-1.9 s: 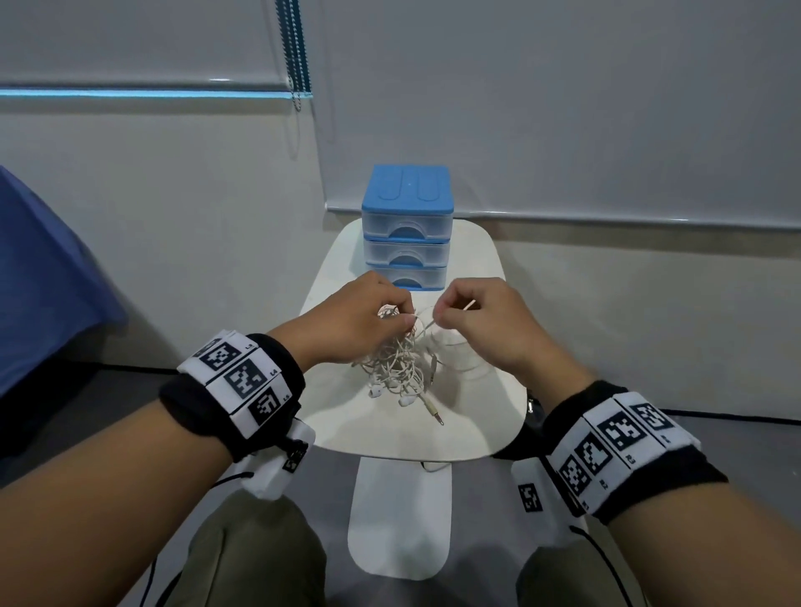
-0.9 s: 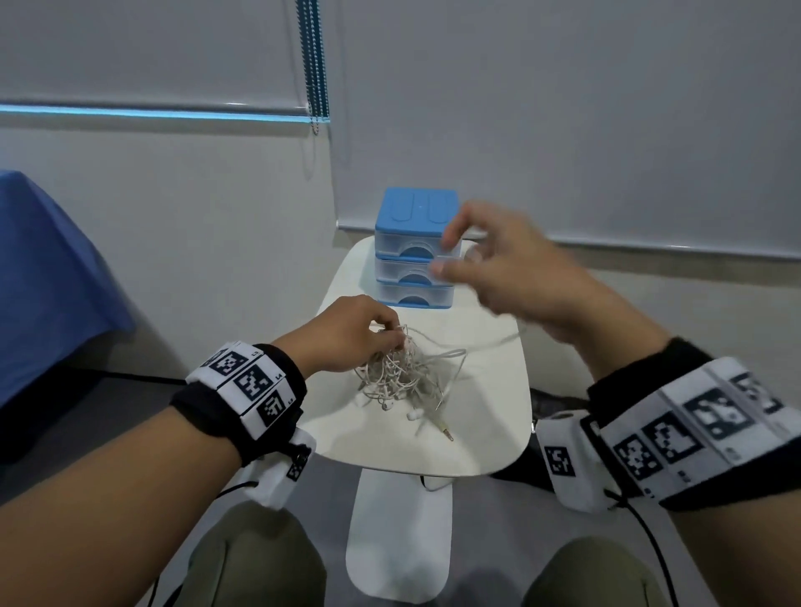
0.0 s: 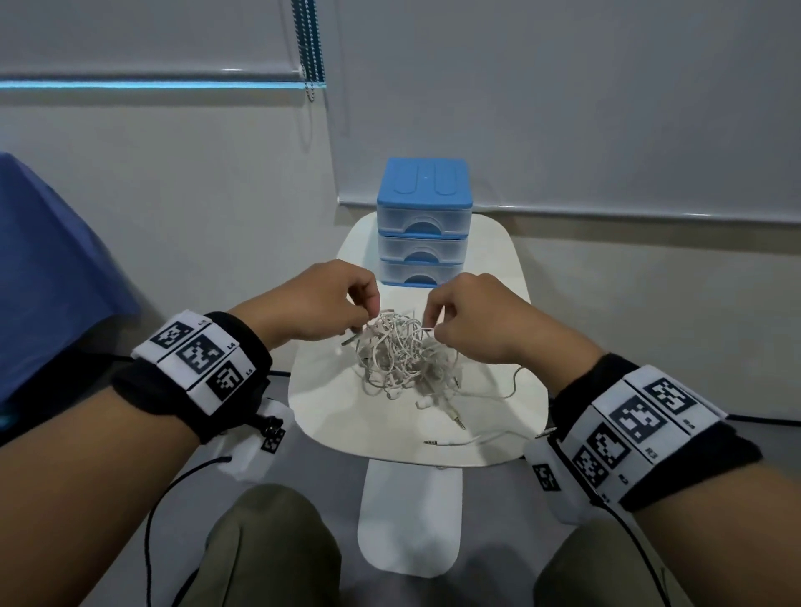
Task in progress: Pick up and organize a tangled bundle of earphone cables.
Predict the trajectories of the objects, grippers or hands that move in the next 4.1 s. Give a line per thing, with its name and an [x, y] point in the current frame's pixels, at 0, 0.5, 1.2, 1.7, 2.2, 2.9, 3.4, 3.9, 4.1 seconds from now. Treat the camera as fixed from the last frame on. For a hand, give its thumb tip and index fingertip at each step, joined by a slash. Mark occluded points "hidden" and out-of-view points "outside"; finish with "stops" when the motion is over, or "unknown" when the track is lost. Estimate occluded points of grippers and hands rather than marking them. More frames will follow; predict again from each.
tangled bundle of white earphone cables: [400, 352] [404, 363] [413, 358] [415, 363] [409, 356] [412, 362] [404, 370] [415, 362] [418, 366]
left hand: [358, 314]/[374, 318] [391, 366]/[399, 329] [419, 323]/[386, 321] [418, 333]/[406, 335] [411, 303]/[410, 312] [399, 321]/[419, 320] [414, 340]/[428, 331] [446, 340]/[449, 327] [425, 335]/[427, 338]
right hand: [438, 324]/[425, 331] [414, 336]/[412, 344] [434, 351]/[429, 350] [432, 345]/[433, 348] [442, 333]/[437, 336] [447, 314]/[441, 294] [435, 386]/[427, 386] [431, 291]/[447, 307] [425, 326]/[423, 348]

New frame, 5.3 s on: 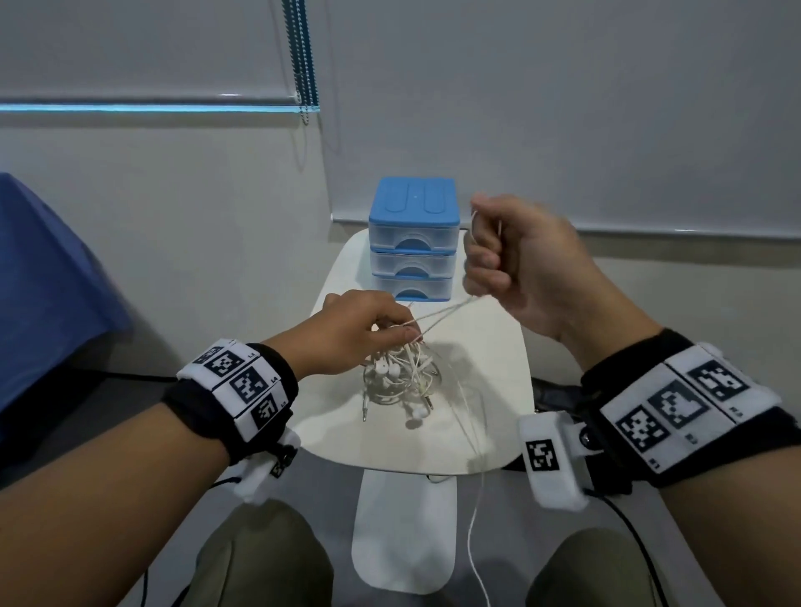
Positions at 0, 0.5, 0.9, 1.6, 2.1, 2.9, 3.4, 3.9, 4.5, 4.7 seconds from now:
left hand: [416, 329]/[416, 338] [424, 312]/[417, 322] [417, 312]/[418, 333] [427, 343]/[426, 338] [405, 367]/[416, 332] [402, 363]/[412, 331] [400, 355]/[411, 331] [391, 364]/[409, 325] [392, 341]/[414, 325] [407, 332]/[420, 328]
right hand: [470, 203]/[499, 245] [431, 229]/[436, 252] [417, 241]/[445, 255] [521, 137]/[530, 161] [443, 357]/[449, 354] [442, 351]/[440, 350] [422, 401]/[454, 400] [459, 342]/[449, 344] [435, 351]/[425, 358] [426, 367]/[430, 370]

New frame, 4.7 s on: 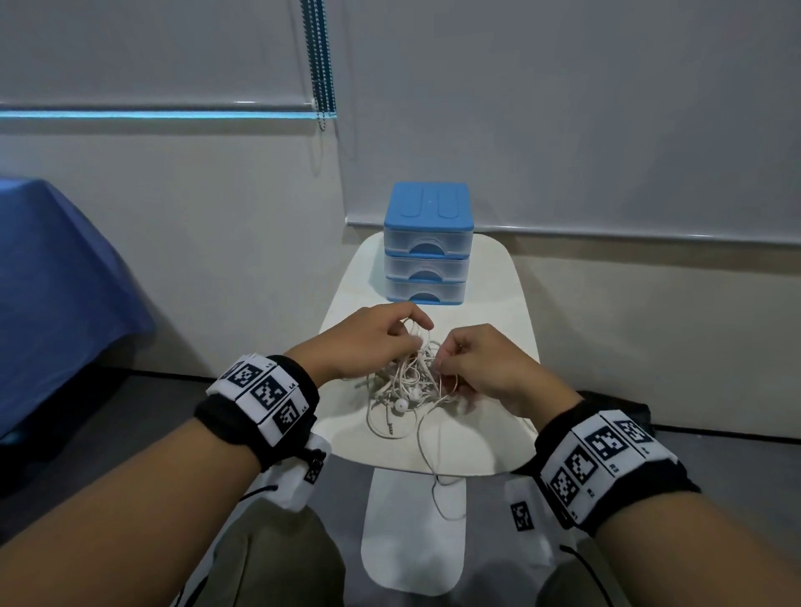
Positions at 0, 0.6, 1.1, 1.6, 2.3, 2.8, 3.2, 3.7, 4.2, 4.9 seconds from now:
tangled bundle of white earphone cables: [408, 379] [413, 394] [413, 398] [409, 394] [398, 391] [393, 395] [396, 393] [407, 396] [414, 370] [409, 379]
left hand: [420, 335]/[432, 331] [398, 369]/[402, 377] [409, 373]/[413, 372] [405, 364]/[402, 370] [405, 353]/[407, 362] [378, 371]/[382, 358] [377, 375]/[391, 373] [413, 370]/[410, 368] [417, 309]/[414, 323] [436, 316]/[435, 343]
right hand: [438, 370]/[442, 373] [435, 385]/[439, 383] [432, 392]/[432, 385] [439, 385]/[435, 378] [421, 383]/[434, 368] [407, 383]/[397, 359] [415, 381]/[413, 376] [426, 376]/[429, 372] [428, 339]/[432, 348] [437, 276]/[416, 227]

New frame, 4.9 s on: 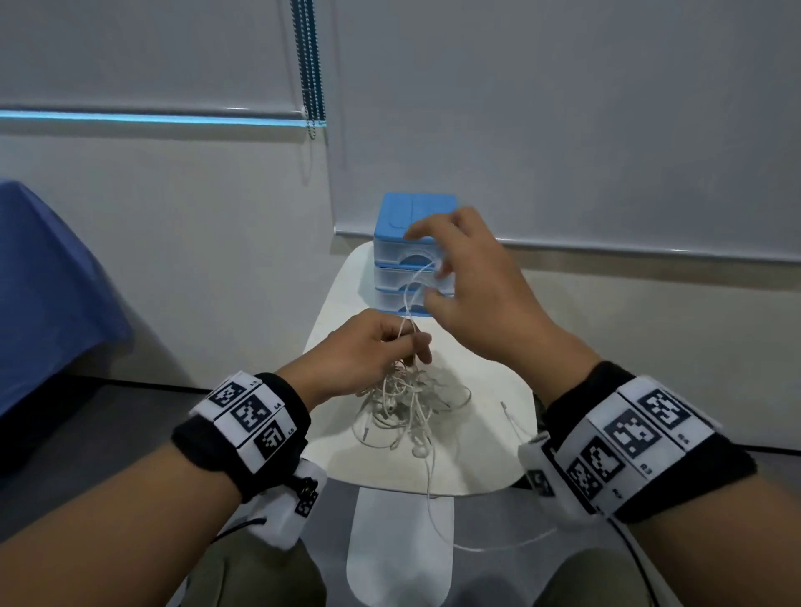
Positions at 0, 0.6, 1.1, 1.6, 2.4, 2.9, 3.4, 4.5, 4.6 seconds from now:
tangled bundle of white earphone cables: [403, 397] [401, 381] [419, 385] [418, 391] [415, 384] [423, 391] [424, 388] [415, 392] [413, 387]
left hand: [430, 332]/[429, 359] [430, 330]/[435, 307] [434, 306]/[441, 332] [445, 357]/[443, 349] [433, 320]/[422, 337] [434, 365]/[421, 353] [404, 390]/[412, 370] [411, 369]/[418, 364] [411, 365]/[422, 363]
right hand: [432, 291]/[411, 241] [436, 258]/[436, 279] [432, 270]/[438, 286] [480, 176]/[489, 202] [419, 321]/[420, 275] [444, 335]/[449, 346] [440, 340]/[437, 346] [431, 377]/[429, 380] [428, 376]/[427, 375]

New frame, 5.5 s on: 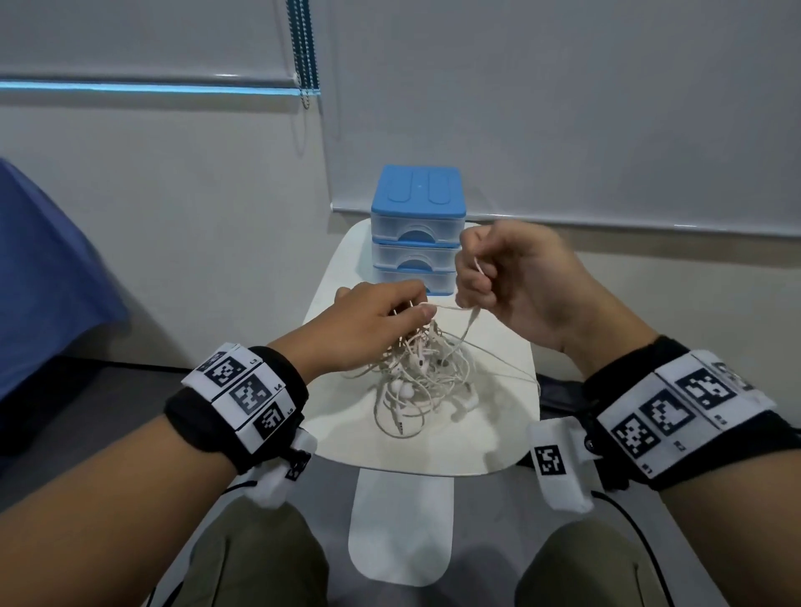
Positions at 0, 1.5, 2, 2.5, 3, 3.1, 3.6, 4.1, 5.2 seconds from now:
tangled bundle of white earphone cables: [417, 369] [407, 370] [404, 351] [405, 372] [403, 379] [405, 381] [397, 377] [396, 383] [392, 378]
left hand: [430, 304]/[408, 324] [440, 317]/[432, 326] [440, 296]/[434, 313] [425, 321]/[423, 329] [412, 327]/[420, 314] [427, 360]/[435, 331] [419, 365]/[407, 352] [413, 370]/[406, 351] [399, 357]/[398, 352]
right hand: [473, 255]/[492, 265] [490, 103]/[494, 149] [423, 294]/[445, 303] [528, 74]/[547, 101] [551, 62]/[541, 95] [527, 83]/[519, 110] [453, 290]/[480, 221] [456, 403]/[461, 386] [441, 308]/[443, 317]

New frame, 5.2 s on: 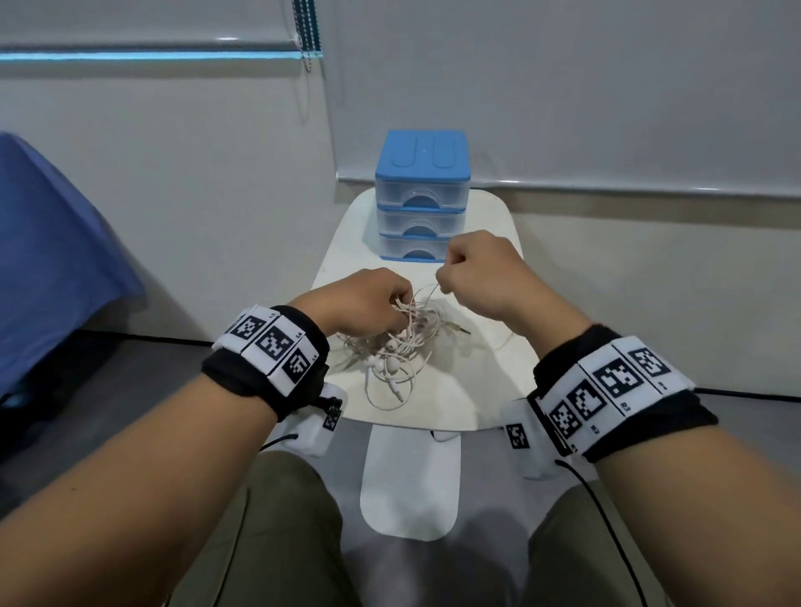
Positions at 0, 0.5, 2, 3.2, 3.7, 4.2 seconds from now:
tangled bundle of white earphone cables: [398, 340] [385, 304] [391, 283] [396, 290] stops
left hand: [405, 321]/[404, 316] [391, 287]/[398, 284] [386, 266]/[403, 260] [401, 272]/[411, 249] [409, 278]/[411, 253] [409, 277]/[408, 262]
right hand: [446, 272]/[448, 281] [415, 236]/[420, 243] [460, 172]/[462, 188] [424, 262]/[427, 259] [431, 260]/[436, 253] [435, 249]/[431, 250]

